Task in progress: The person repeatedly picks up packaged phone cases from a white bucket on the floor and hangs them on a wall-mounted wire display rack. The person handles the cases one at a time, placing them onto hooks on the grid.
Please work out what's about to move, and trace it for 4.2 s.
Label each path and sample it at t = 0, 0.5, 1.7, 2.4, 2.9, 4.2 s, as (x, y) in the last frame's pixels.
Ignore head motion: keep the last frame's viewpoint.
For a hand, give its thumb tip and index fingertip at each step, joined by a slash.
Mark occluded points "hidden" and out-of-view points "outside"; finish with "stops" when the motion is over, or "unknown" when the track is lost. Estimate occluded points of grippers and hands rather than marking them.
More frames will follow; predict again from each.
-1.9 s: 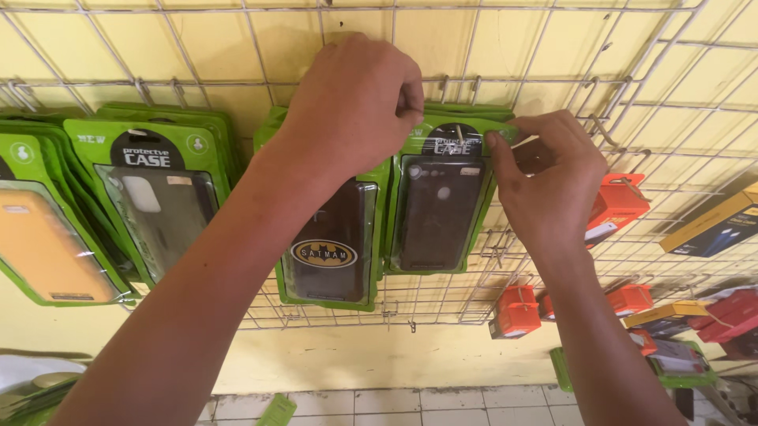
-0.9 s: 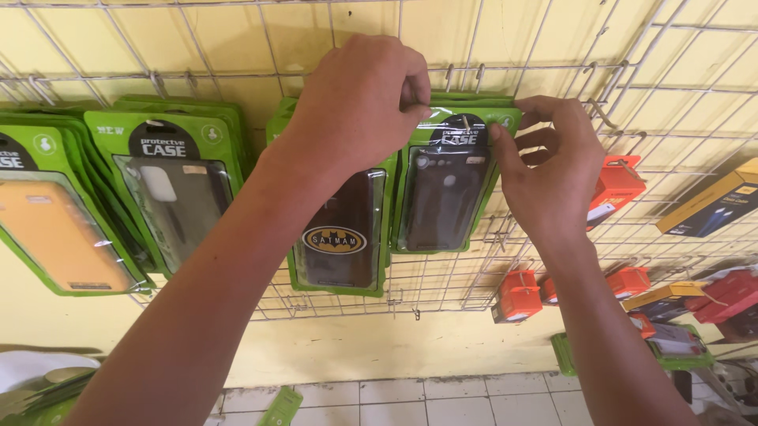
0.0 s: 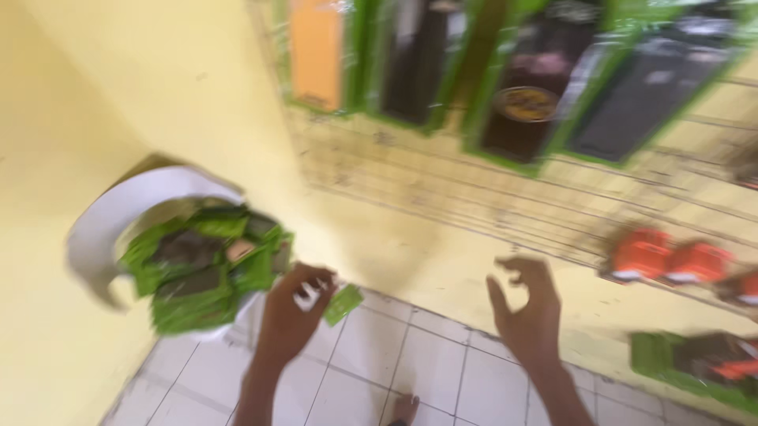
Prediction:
smoky gray phone case in green package: hidden hidden hidden (181, 277) (176, 283) (41, 220)
dark brown wiping cloth: (185, 250) (185, 250) (195, 273) (225, 275) (208, 294) (110, 248)
left hand: (333, 288)/(333, 276) outside (173, 296)/(158, 300) (160, 285)/(159, 291) (147, 276)/(166, 269) (1, 220)/(59, 214)
right hand: (492, 280)/(501, 264) (300, 352)/(300, 340) (193, 277)/(198, 251) (235, 252)/(237, 250) (188, 283)/(194, 283) (68, 286)/(41, 259)

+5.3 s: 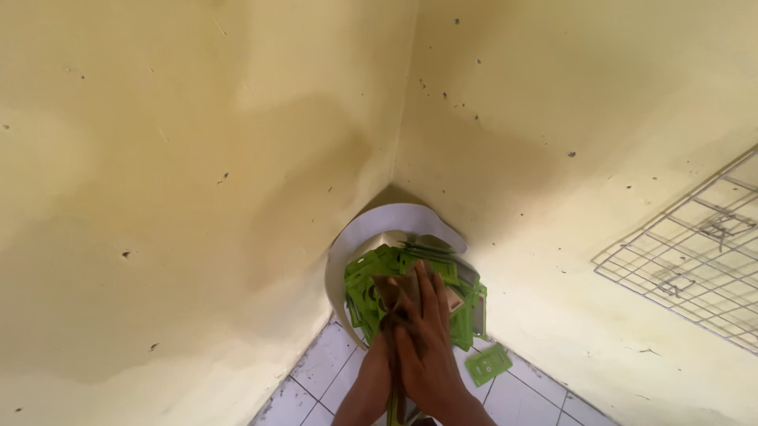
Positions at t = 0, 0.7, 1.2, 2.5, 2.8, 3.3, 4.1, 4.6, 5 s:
smoky gray phone case in green package: (393, 355) (404, 361) (402, 365) (399, 387) (385, 321) (407, 296) (372, 357) (395, 348) (424, 339)
dark brown wiping cloth: (400, 302) (455, 332) (414, 305) (380, 311) (386, 338) (453, 357) (440, 340) (410, 299) (398, 301)
left hand: (386, 318)/(409, 300) (360, 320)/(380, 315) (388, 331)/(406, 316) (358, 300)/(388, 293) (347, 277)/(387, 274) (369, 302)/(371, 288) (349, 340)/(354, 333) (380, 339)/(382, 335) (411, 333)/(413, 327)
right hand: (400, 320)/(393, 280) (452, 289)/(436, 288) (412, 343)/(405, 311) (376, 340)/(360, 307) (375, 400)/(363, 336) (450, 331)/(454, 319) (431, 320)/(440, 309) (403, 303)/(415, 286) (458, 320)/(444, 327)

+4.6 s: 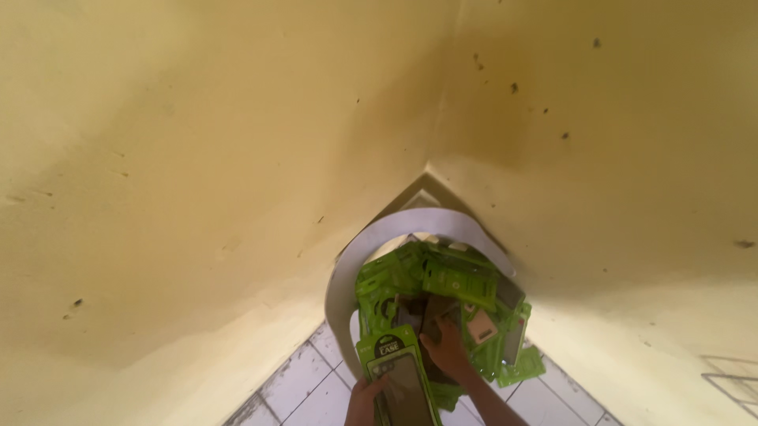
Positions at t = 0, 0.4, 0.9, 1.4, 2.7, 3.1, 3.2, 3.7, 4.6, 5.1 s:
smoky gray phone case in green package: (400, 385) (433, 388) outside outside hidden hidden hidden hidden hidden hidden
dark brown wiping cloth: (429, 322) (435, 336) stops
left hand: (384, 372)/(389, 364) (420, 378)/(424, 366) outside outside unknown
right hand: (419, 331)/(437, 309) (479, 384)/(461, 381) outside outside unknown

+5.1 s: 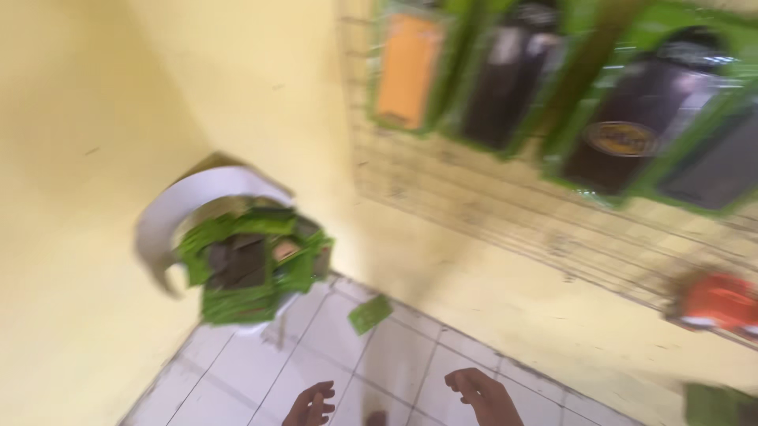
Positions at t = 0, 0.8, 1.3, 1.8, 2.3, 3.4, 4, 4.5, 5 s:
pink phone case in green package: (263, 224) (263, 224) (263, 224) (263, 224) (230, 227) (107, 225) (79, 245) (51, 229) (24, 200)
dark brown wiping cloth: (236, 260) (236, 260) (213, 270) (241, 264) (245, 269) (114, 180) (53, 171) (45, 215) (165, 226)
left hand: (320, 391)/(328, 381) (156, 371)/(166, 365) (208, 293)/(210, 292) (242, 263)/(237, 268) (223, 266)/(221, 266) (124, 225)/(156, 225) (102, 213)/(134, 206) (70, 205)/(110, 195) (36, 189)/(82, 186)
right hand: (462, 379)/(452, 381) (265, 330)/(269, 330) (224, 304)/(235, 282) (239, 301)/(241, 291) (267, 292)/(273, 288) (169, 202)/(158, 173) (110, 198)/(86, 165) (104, 285)/(87, 247) (208, 255)/(207, 240)

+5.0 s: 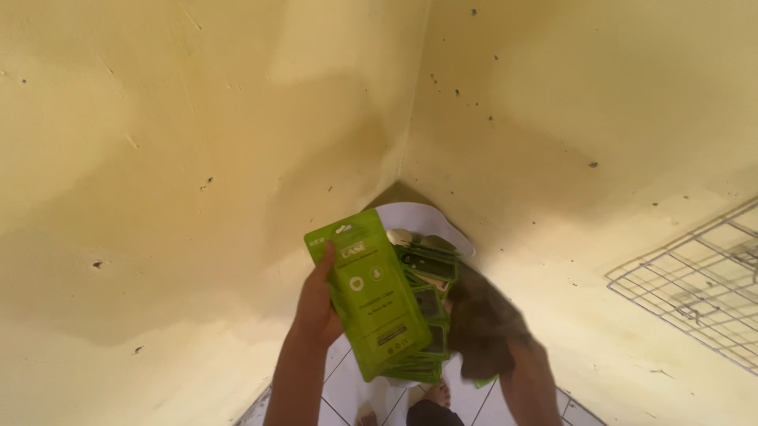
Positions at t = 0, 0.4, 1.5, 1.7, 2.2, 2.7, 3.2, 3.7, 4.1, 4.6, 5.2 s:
pink phone case in green package: (368, 293) (404, 352) (399, 264) (388, 257) (406, 284) (390, 246) (371, 249) (371, 338) (377, 361) (466, 397) outside
dark brown wiping cloth: (483, 322) (382, 292) (469, 313) (487, 334) (388, 240) (384, 265) (391, 341) (434, 306) (417, 295) stops
left hand: (328, 246)/(365, 241) (377, 267)/(405, 257) (359, 238)/(383, 229) (338, 231)/(374, 221) (385, 242)/(405, 225) (352, 220)/(392, 221) (337, 213)/(370, 206) (341, 302)/(364, 300) (349, 332)/(372, 331) (458, 347)/(477, 360) outside
right hand: (499, 348)/(491, 323) (389, 280)/(374, 241) (462, 310)/(454, 295) (524, 312)/(494, 294) (389, 269)/(378, 213) (378, 322)/(374, 270) (415, 378)/(388, 333) (436, 320)/(442, 300) (410, 337)/(420, 312) (508, 391)/(500, 386) outside

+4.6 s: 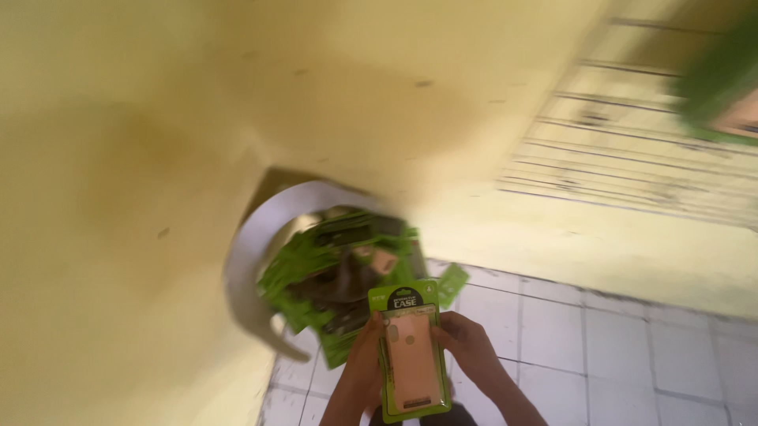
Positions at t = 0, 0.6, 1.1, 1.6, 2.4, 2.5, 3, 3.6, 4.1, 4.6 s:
pink phone case in green package: (410, 351) (702, 393) outside outside outside outside outside outside hidden hidden
left hand: (374, 318)/(399, 318) (706, 379)/(697, 371) outside outside outside outside outside (591, 410)/(573, 391) outside (354, 372)/(350, 362)
right hand: (436, 332)/(430, 329) outside outside outside outside outside outside outside/(752, 359) (581, 379)/(558, 376) (432, 304)/(423, 304)

